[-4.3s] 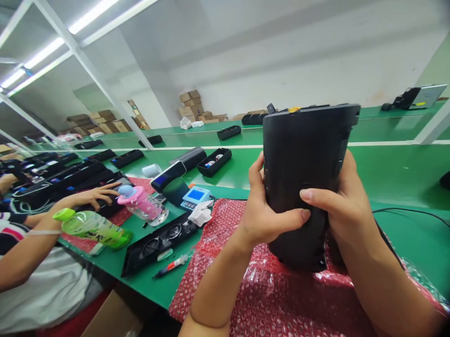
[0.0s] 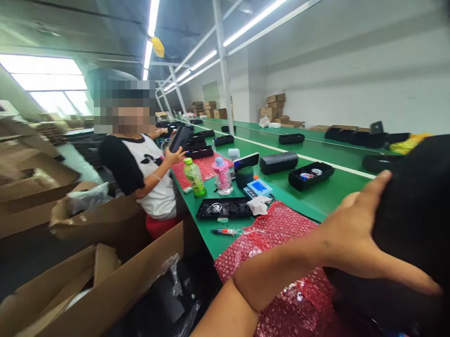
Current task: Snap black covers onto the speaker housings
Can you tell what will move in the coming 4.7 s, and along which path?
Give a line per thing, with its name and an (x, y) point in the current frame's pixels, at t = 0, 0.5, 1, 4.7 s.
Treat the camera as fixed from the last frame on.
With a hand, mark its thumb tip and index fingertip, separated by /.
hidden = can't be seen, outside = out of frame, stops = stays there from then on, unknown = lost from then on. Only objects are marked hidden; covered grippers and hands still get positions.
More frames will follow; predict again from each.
black speaker housing with two drivers: (311, 175) (311, 175) (311, 175) (288, 251)

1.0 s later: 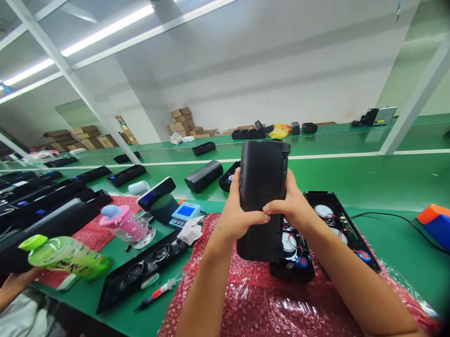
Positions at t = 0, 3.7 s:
black speaker housing with two drivers: (229, 177) (230, 262)
left hand: (271, 216)/(241, 170) (213, 240)/(212, 229)
right hand: (263, 207)/(273, 167) (227, 260)/(233, 257)

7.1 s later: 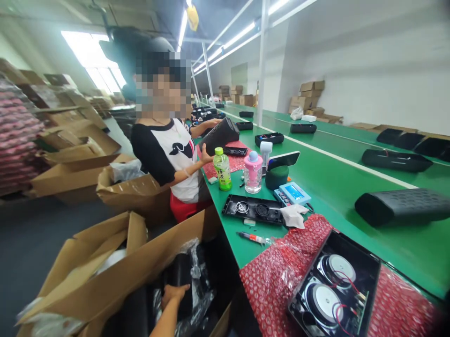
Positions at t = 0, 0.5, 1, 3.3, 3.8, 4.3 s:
black patterned speaker cover: (177, 273) (220, 299) outside outside outside outside
black patterned speaker cover: (173, 277) (212, 280) (320, 288) hidden hidden (251, 234)
right hand: (270, 246)/(270, 237) outside unknown

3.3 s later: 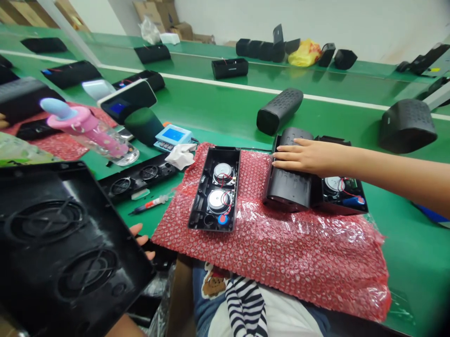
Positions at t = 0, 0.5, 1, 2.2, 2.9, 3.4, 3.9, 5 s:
black speaker housing with two drivers: (288, 190) (288, 190) (288, 190) (288, 190) (288, 190) (288, 190) (290, 179) (340, 59)
black patterned speaker cover: hidden hidden (139, 208) (205, 183) (197, 147) (214, 148) (205, 149) (205, 149)
right hand: (298, 164)/(273, 166) (293, 163)/(271, 167) (289, 165)/(268, 168) (282, 168)/(270, 165) (279, 162)/(272, 163) (298, 139)/(275, 127) (288, 155)/(288, 141) (346, 66)/(355, 33)

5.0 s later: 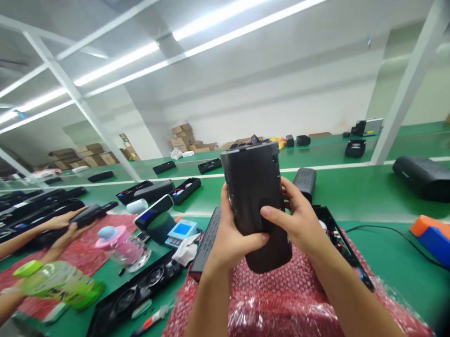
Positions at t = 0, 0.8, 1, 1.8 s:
black speaker housing with two drivers: (257, 206) (269, 215) (274, 216) (277, 214)
left hand: (270, 234)/(228, 182) (282, 241)/(256, 194) (286, 247)/(257, 195) (295, 262)/(243, 185)
right hand: (260, 208)/(269, 180) (268, 219)/(278, 177) (271, 221)/(283, 179) (278, 223)/(290, 182)

